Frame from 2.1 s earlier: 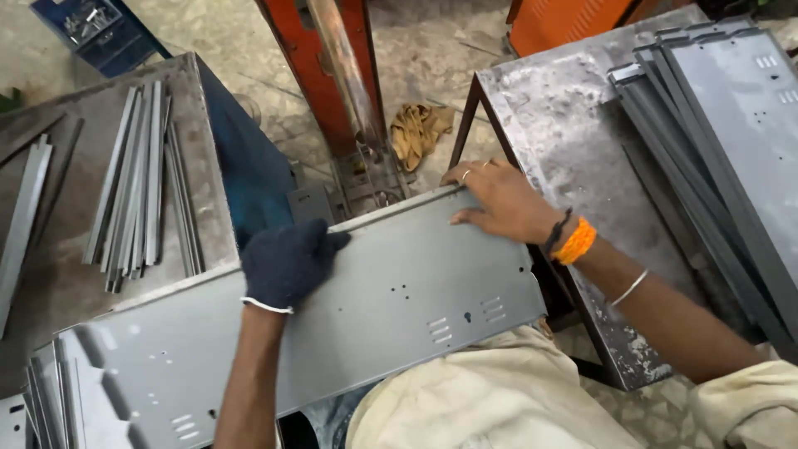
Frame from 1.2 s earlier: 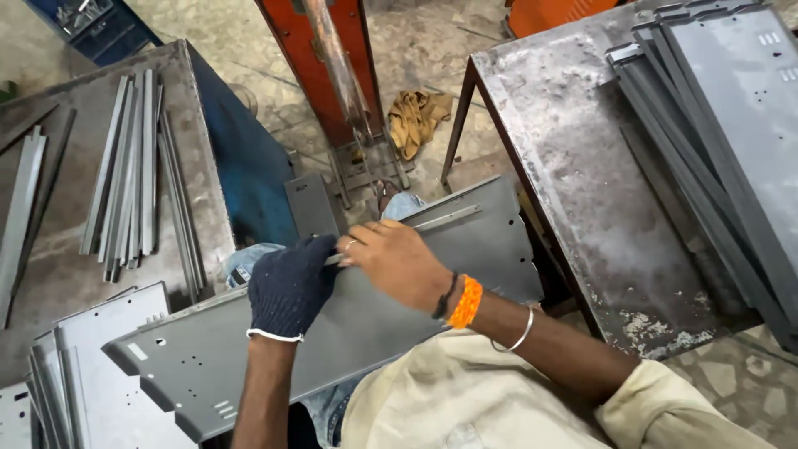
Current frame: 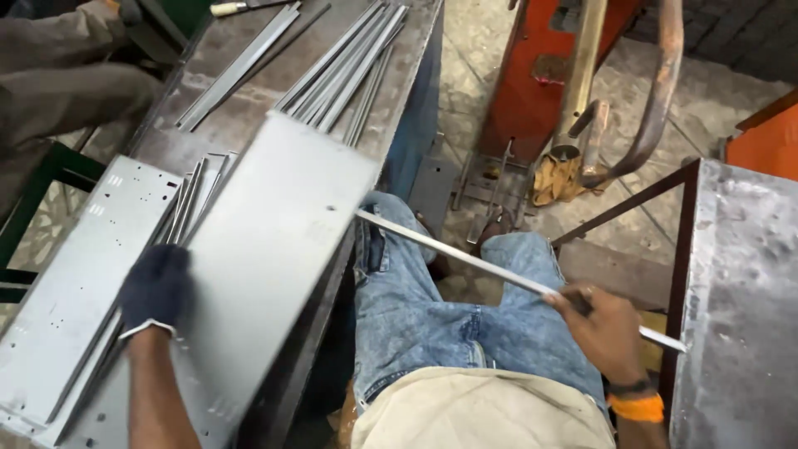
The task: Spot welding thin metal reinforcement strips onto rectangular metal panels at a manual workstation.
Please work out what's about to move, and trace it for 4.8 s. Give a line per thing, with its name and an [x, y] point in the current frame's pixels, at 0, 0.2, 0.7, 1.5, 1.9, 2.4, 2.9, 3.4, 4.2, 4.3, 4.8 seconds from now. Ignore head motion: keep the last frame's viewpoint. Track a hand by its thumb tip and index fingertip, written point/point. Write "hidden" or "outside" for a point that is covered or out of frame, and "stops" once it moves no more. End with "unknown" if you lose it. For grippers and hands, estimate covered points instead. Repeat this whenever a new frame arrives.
grey louvered metal panel: [224, 287] [196, 309] [260, 209] stops
long square metal bar: [517, 281] [477, 259] [530, 296] outside outside outside outside outside outside outside outside
grey louvered panel with dark smudges: outside outside outside outside outside outside outside outside [642, 197] [615, 201] [648, 195]
left hand: [189, 250]/[182, 248] [214, 254]/[177, 237] [286, 220]/[267, 211] [751, 385]/[746, 393] [757, 395]/[742, 399] [793, 402]/[777, 396] [728, 323]/[730, 299] [608, 226]/[601, 195] [567, 156]/[554, 131] [546, 143]/[524, 111] [517, 145]/[525, 64]
right hand: [551, 296]/[560, 293] [511, 276]/[523, 273] [552, 312]/[567, 311] outside outside outside outside outside/[778, 234] outside outside outside

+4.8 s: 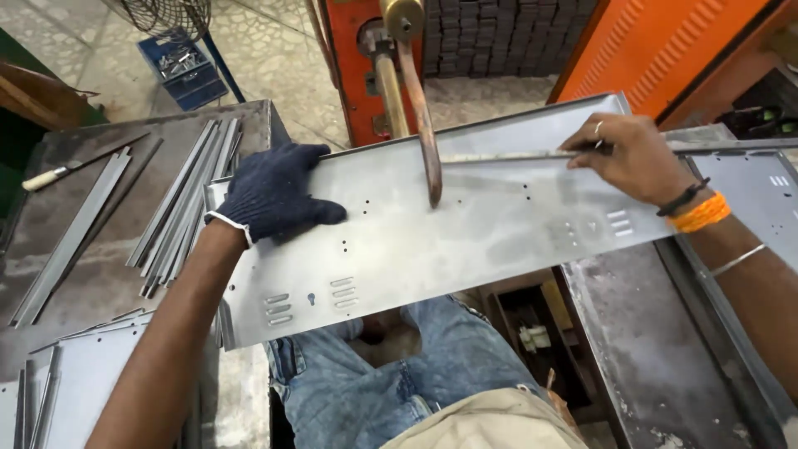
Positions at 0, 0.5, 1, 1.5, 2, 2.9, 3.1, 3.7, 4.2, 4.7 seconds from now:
long square metal bar: [611, 152] [470, 176] [455, 141] [495, 138] [482, 143] [481, 146] [480, 141] [480, 138] [492, 140] [460, 146]
grey louvered panel with dark smudges: [449, 218] [424, 221] [433, 224] [428, 216] [404, 213] [412, 216] [413, 210] [427, 220] [454, 221] [457, 215]
thin metal reinforcement strip: hidden hidden hidden hidden [230, 239] [228, 237] [226, 266] [71, 285] [140, 265] [257, 187]
left hand: [344, 216]/[325, 152] [343, 215]/[330, 147] [309, 166]/[297, 156] [164, 191]/[165, 196] [235, 304]/[232, 309] [242, 310]/[241, 316] [257, 349]/[263, 344] [212, 338]/[216, 321] [278, 201]/[279, 192] [392, 165]/[390, 163]
right hand: [569, 159]/[566, 143] [471, 184]/[476, 174] [459, 138]/[477, 134] [486, 147]/[495, 135] [494, 153]/[504, 148] [495, 154]/[505, 144] [491, 146]/[501, 141] [489, 141]/[497, 135] [484, 145]/[490, 135] [473, 167]/[480, 138]

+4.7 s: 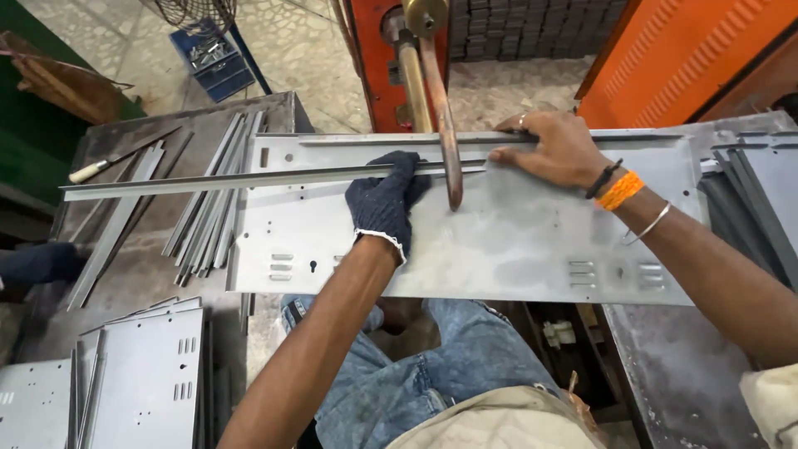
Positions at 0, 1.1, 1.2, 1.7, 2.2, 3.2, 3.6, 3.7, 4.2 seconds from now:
thin metal reinforcement strip: [274, 178] [431, 185] [444, 178] [468, 153] [471, 154] [467, 146] [464, 146] [467, 146] [471, 148]
left hand: [409, 159]/[406, 156] [361, 180]/[372, 189] [379, 172]/[389, 181] [389, 159]/[400, 165] [323, 156]/[316, 135] [294, 173]/[298, 154] [288, 169]/[293, 154] [285, 168]/[293, 152] [311, 182]/[306, 162]
right hand: [493, 161]/[502, 130] [502, 148]/[501, 139] [502, 145]/[499, 135] [498, 149]/[497, 132] [502, 154]/[502, 135] [501, 138]/[486, 124] [494, 139]/[483, 125] stops

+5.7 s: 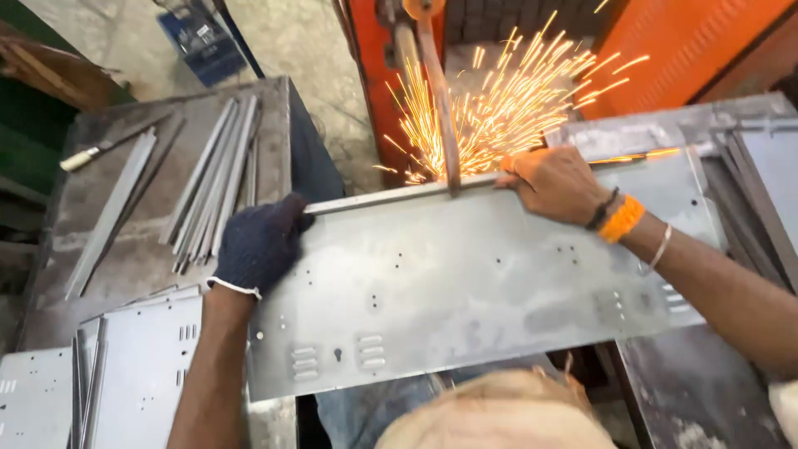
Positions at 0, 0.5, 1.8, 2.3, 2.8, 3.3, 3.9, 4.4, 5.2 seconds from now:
long square metal bar: [486, 181] [549, 167] [602, 154] [465, 170] [427, 173] [412, 188] [369, 189] [320, 209] [388, 254]
grey louvered panel with dark smudges: [480, 268] [540, 257] [602, 247] [457, 262] [409, 260] [394, 277] [357, 283] [304, 304] [384, 339]
thin metal reinforcement strip: [484, 186] [545, 174] [600, 162] [462, 177] [420, 177] [405, 190] [363, 192] [314, 214] [376, 260]
left hand: [303, 221]/[301, 212] [377, 195]/[365, 195] [388, 152]/[420, 135] [290, 216]/[276, 203] [422, 183]/[414, 169] [411, 194]/[400, 195] [380, 195]/[366, 195] [325, 216]/[311, 215] [398, 260]/[385, 259]
right hand: [502, 183]/[514, 172] [565, 172]/[592, 162] [628, 154]/[669, 148] [533, 167]/[543, 150] [495, 162]/[516, 157] [488, 176]/[497, 170] [489, 175]/[487, 159] [495, 184]/[469, 167] [493, 259]/[484, 227]

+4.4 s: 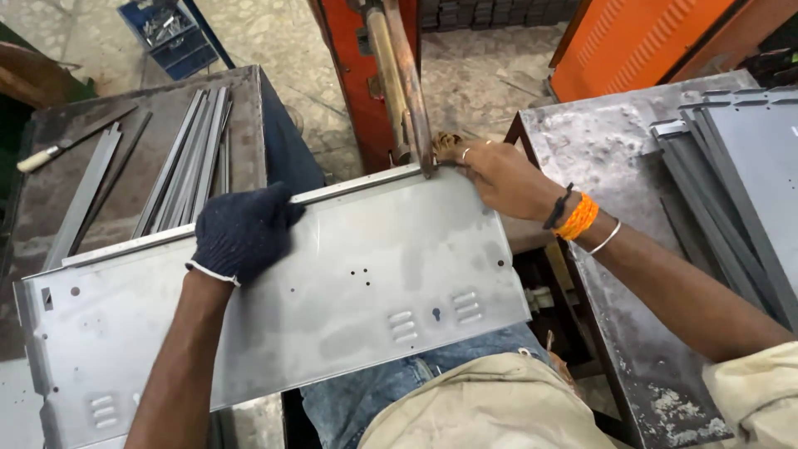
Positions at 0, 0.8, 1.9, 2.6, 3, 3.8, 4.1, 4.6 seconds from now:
long square metal bar: [293, 202] [366, 246] [555, 266] [362, 285] [358, 297] [726, 287] [746, 252] [700, 198]
grey louvered panel with dark smudges: [281, 299] [365, 330] [367, 337] [178, 416] outside hidden hidden hidden
thin metal reinforcement strip: [287, 207] [354, 252] hidden hidden hidden hidden hidden hidden
grey louvered panel with rust stain: [763, 181] [763, 181] [763, 181] [763, 181] [763, 181] [763, 181] [763, 181] outside
left hand: [299, 209]/[285, 208] [377, 251]/[364, 251] [374, 267]/[364, 260] [78, 410]/[76, 413] [97, 376]/[91, 370] [549, 261]/[555, 260] [567, 252]/[570, 257] [677, 270]/[654, 252]
right hand: [469, 170]/[443, 155] [471, 246]/[461, 215] [592, 285]/[603, 276] [413, 299]/[420, 300] [403, 306]/[409, 308] [692, 262]/[692, 247] [730, 240]/[741, 236] [677, 213]/[686, 212]

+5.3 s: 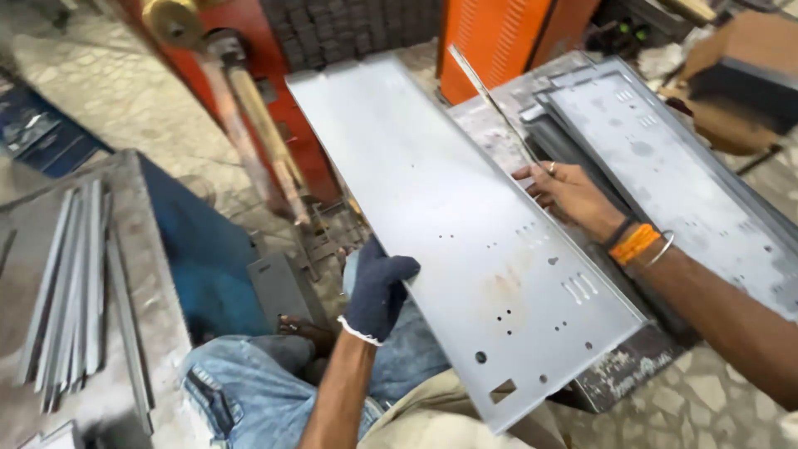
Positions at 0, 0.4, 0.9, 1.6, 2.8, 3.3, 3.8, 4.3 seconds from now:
long square metal bar: [517, 137] [386, 132] [470, 155] [295, 145] [336, 145] [338, 145] [306, 146] [306, 144]
grey louvered panel with rust stain: [455, 237] [323, 268] [254, 262] [246, 251] [284, 242] [288, 246] [276, 246] [283, 246]
thin metal reinforcement strip: [128, 324] [128, 324] [128, 324] [128, 324] [128, 324] [105, 335] outside [148, 311]
left hand: [410, 267]/[414, 226] [284, 315]/[283, 259] [177, 272]/[140, 234] [141, 235]/[134, 218] [146, 376]/[139, 381] [159, 389]/[159, 394] outside outside
right hand: [534, 170]/[519, 179] [409, 190]/[398, 185] [451, 161]/[448, 142] [297, 148]/[306, 134] [345, 151]/[350, 140] [345, 149]/[343, 138] [309, 145]/[310, 138] [303, 145]/[307, 137]

